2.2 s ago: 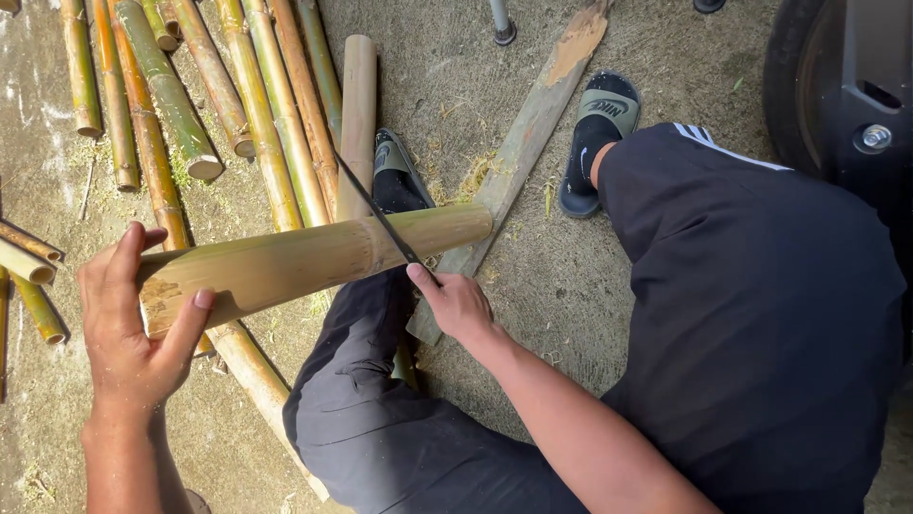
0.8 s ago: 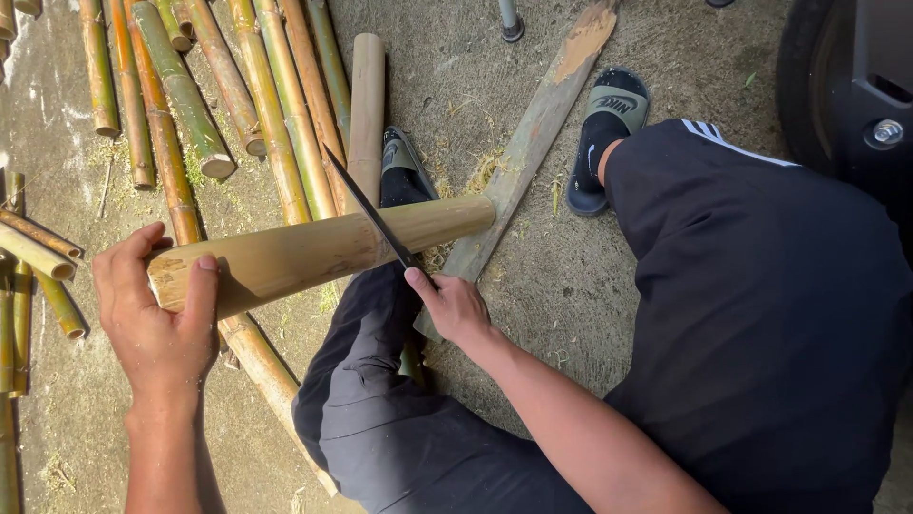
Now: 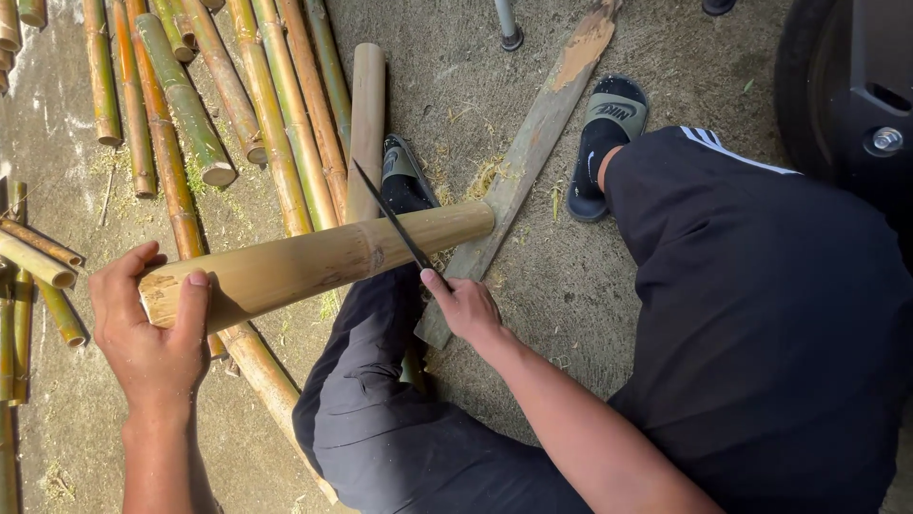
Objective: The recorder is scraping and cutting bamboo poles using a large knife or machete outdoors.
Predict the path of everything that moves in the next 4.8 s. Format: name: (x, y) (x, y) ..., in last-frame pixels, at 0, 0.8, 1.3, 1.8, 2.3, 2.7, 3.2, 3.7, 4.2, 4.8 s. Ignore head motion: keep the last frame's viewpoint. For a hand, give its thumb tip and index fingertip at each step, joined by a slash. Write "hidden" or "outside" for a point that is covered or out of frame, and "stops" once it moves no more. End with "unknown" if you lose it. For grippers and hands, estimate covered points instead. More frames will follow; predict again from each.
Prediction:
thick scraped bamboo tube: (320, 258) (322, 293) (315, 280) (311, 261) (311, 261) (304, 247) (304, 224) (322, 229) (342, 261) (346, 295)
long dark-bladed knife: (399, 228) (484, 242) (476, 231) (460, 225) (441, 232) (448, 234) (490, 232) (408, 206) (458, 226) (413, 248)
left hand: (197, 282)/(157, 263) (198, 333)/(163, 320) (184, 317)/(154, 304) (178, 293)/(148, 276) (170, 284)/(148, 275) (158, 246)/(137, 247) (160, 192)/(128, 202) (192, 229)/(157, 203) (236, 295)/(194, 247) (241, 379)/(215, 325)
right hand: (432, 273)/(453, 310) (486, 277)/(495, 320) (482, 269)/(490, 307) (477, 262)/(486, 297) (464, 270)/(480, 298) (469, 273)/(485, 300) (491, 264)/(494, 303) (426, 246)/(437, 293) (470, 269)/(481, 310) (453, 291)/(467, 320)

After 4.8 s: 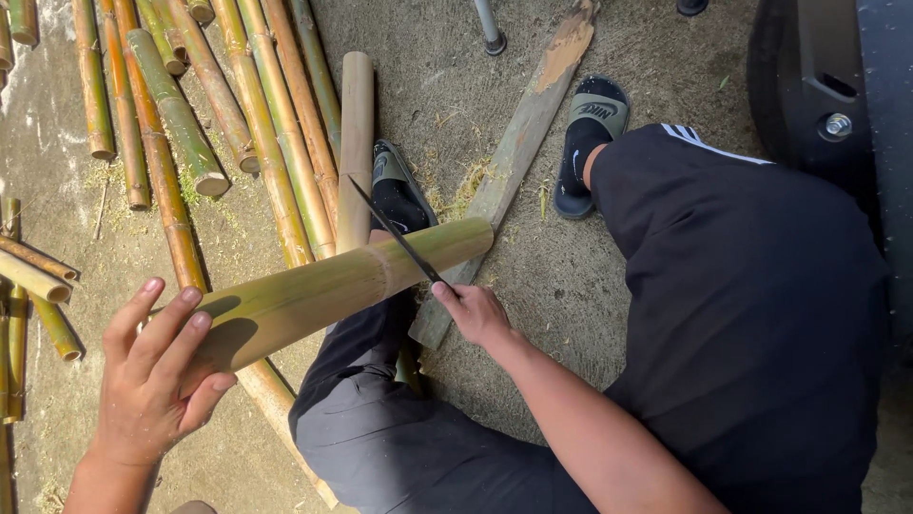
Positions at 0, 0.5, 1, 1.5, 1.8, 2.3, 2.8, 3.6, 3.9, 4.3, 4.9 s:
thick scraped bamboo tube: (335, 286) (363, 331) (353, 334) (332, 275) (342, 286) (338, 285) (348, 295) (353, 281) (352, 293) (341, 285) (339, 304)
long dark-bladed knife: (404, 244) (466, 240) (407, 232) (383, 236) (434, 229) (447, 240) (448, 235) (381, 227) (428, 235) (455, 250) (435, 241)
left hand: (235, 369)/(207, 314) (290, 424)/(226, 362) (296, 436)/(243, 405) (248, 341)/(220, 282) (258, 367)/(243, 322) (245, 378)/(243, 292) (227, 384)/(268, 333) (280, 339)/(252, 299) (265, 357)/(251, 312) (258, 349)/(243, 315) (230, 388)/(251, 374)
right hand: (444, 285)/(459, 314) (482, 269)/(475, 295) (436, 269)/(446, 300) (420, 279)/(445, 310) (455, 274)/(473, 315) (463, 280)/(480, 320) (463, 277)/(477, 315) (421, 273)/(448, 309) (452, 276)/(482, 318) (463, 281)/(490, 321) (456, 273)/(485, 313)

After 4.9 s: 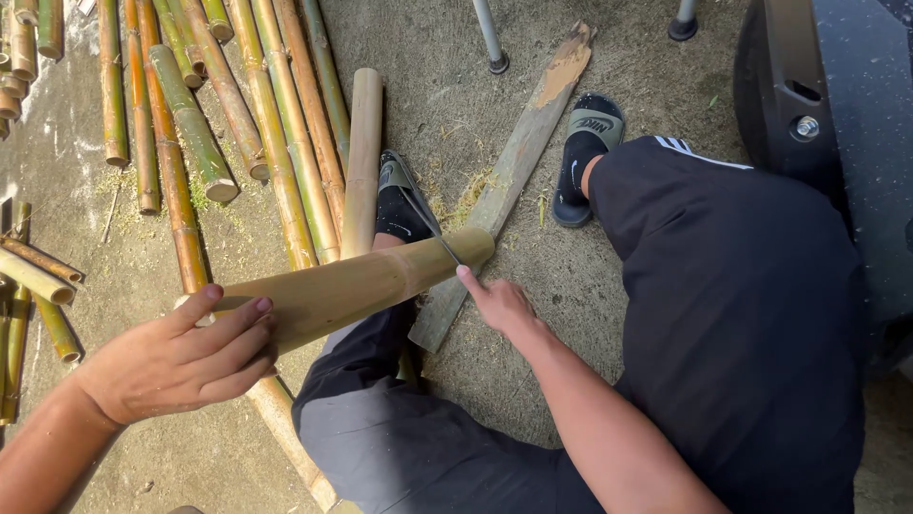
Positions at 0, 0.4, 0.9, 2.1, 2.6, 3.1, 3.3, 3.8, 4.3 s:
thick scraped bamboo tube: (352, 288) (351, 313) (354, 329) (365, 261) (356, 214) (348, 216) (353, 225) (358, 218) (349, 203)
long dark-bladed knife: (441, 240) (449, 240) (436, 239) (445, 232) (444, 234) (391, 197) (451, 239) (456, 241) (427, 222)
left hand: (244, 362)/(266, 349) (237, 395)/(276, 397) (253, 417)/(287, 422) (318, 307)/(271, 257) (296, 195)/(238, 118) (278, 109)/(236, 177) (289, 148)/(221, 148) (271, 153)/(223, 160) (232, 109)/(225, 122)
right hand: (460, 271)/(485, 314) (468, 271)/(505, 306) (464, 268)/(501, 307) (457, 260)/(477, 302) (457, 266)/(474, 307) (425, 248)/(439, 283) (460, 269)/(475, 313) (462, 273)/(473, 312) (442, 266)/(455, 303)

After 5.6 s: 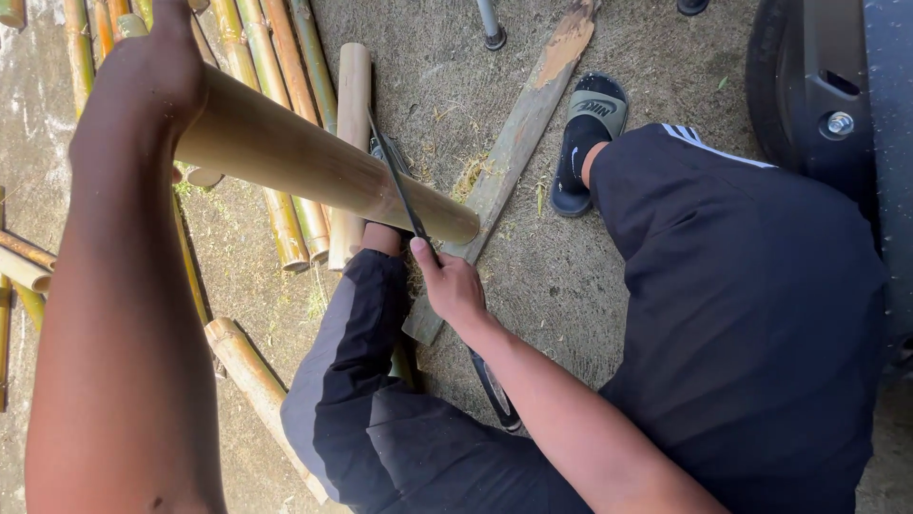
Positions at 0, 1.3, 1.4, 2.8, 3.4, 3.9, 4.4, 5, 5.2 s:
thick scraped bamboo tube: (332, 170) (352, 182) (355, 184) (358, 179) (345, 174) (343, 165) (353, 181) (338, 195) (335, 203)
long dark-bladed knife: (401, 190) (454, 231) (456, 227) (447, 237) (438, 233) (411, 208) (439, 221) (434, 226) (402, 205)
left hand: outside/(172, 62) (227, 68)/(229, 64) (224, 68)/(228, 62) (245, 75)/(248, 76) (258, 173)/(257, 168) (259, 71)/(255, 75) (239, 67)/(243, 68) (228, 97)/(240, 107) (231, 109)/(235, 116)
right hand: (422, 247)/(437, 288) (453, 269)/(466, 312) (458, 267)/(470, 313) (445, 281)/(454, 320) (439, 280)/(446, 317) (417, 262)/(420, 298) (441, 266)/(447, 306) (442, 264)/(450, 305) (424, 262)/(436, 303)

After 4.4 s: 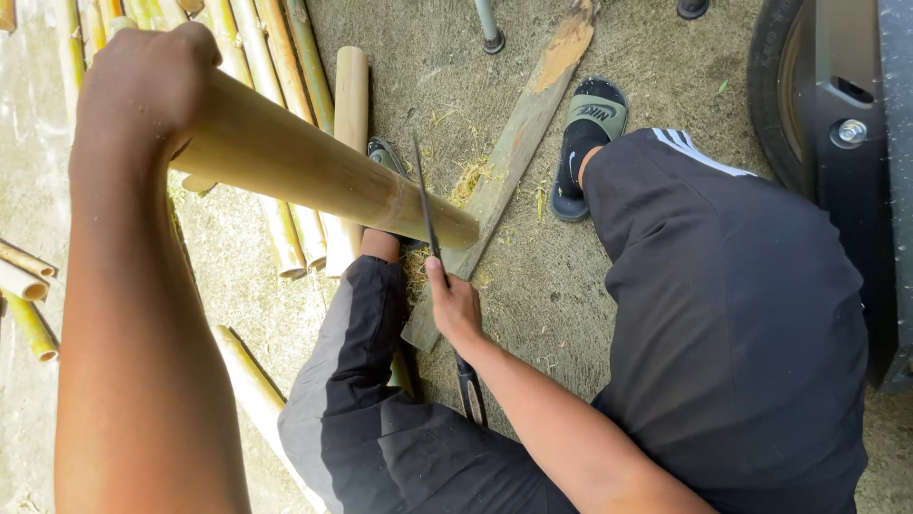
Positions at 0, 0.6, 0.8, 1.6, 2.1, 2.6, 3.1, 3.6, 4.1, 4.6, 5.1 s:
thick scraped bamboo tube: (331, 174) (314, 191) (310, 199) (306, 225) (303, 216) (306, 207) (292, 224) (278, 266) (289, 307) (283, 303) (281, 303)
long dark-bladed knife: (427, 211) (421, 217) (387, 196) (444, 231) (468, 252) (460, 248) (443, 246) (433, 233) (344, 259) (405, 253) (412, 243)
left hand: (196, 55)/(202, 56) (182, 89)/(199, 99) (187, 102)/(194, 110) (176, 154)/(178, 160) (150, 133)/(169, 144) (151, 118)/(162, 117) (120, 143)/(145, 158) (84, 262)/(106, 268) (133, 345)/(141, 334) (105, 342)/(126, 337) (102, 343)/(120, 339)
right hand: (430, 258)/(439, 298) (431, 256)/(442, 297) (412, 255)/(427, 297) (449, 274)/(461, 315) (460, 285)/(468, 322) (459, 284)/(464, 322) (451, 285)/(460, 320) (452, 276)/(469, 314) (390, 297)/(417, 317) (428, 289)/(446, 317) (433, 290)/(448, 318)

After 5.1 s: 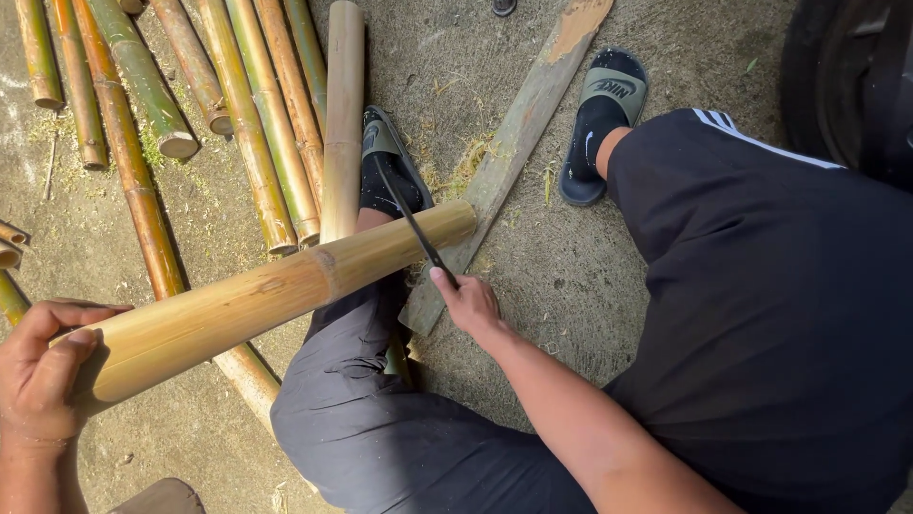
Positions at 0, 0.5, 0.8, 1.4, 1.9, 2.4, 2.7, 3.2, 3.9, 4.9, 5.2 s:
thick scraped bamboo tube: (277, 291) (279, 293) (280, 300) (282, 299) (281, 298) (278, 298) (282, 291) (278, 297) (284, 300) (288, 305) (287, 308)
long dark-bladed knife: (414, 224) (452, 227) (421, 232) (460, 224) (390, 236) (375, 242) (467, 229) (473, 229) (420, 222) (476, 226) (344, 251)
left hand: (82, 340)/(103, 334) (88, 340)/(108, 336) (93, 345)/(112, 339) (99, 351)/(115, 345) (104, 347)/(117, 339) (93, 337)/(111, 331) (92, 325)/(113, 321) (100, 336)/(113, 328) (113, 351)/(118, 340) (125, 362)/(129, 348) (118, 362)/(122, 346)
right hand: (437, 274)/(452, 302) (457, 269)/(469, 306) (439, 277)/(459, 307) (462, 270)/(475, 302) (418, 282)/(441, 301) (412, 288)/(437, 306) (471, 269)/(486, 307) (471, 267)/(489, 307) (442, 261)/(469, 299) (476, 262)/(493, 298) (391, 291)/(416, 302)

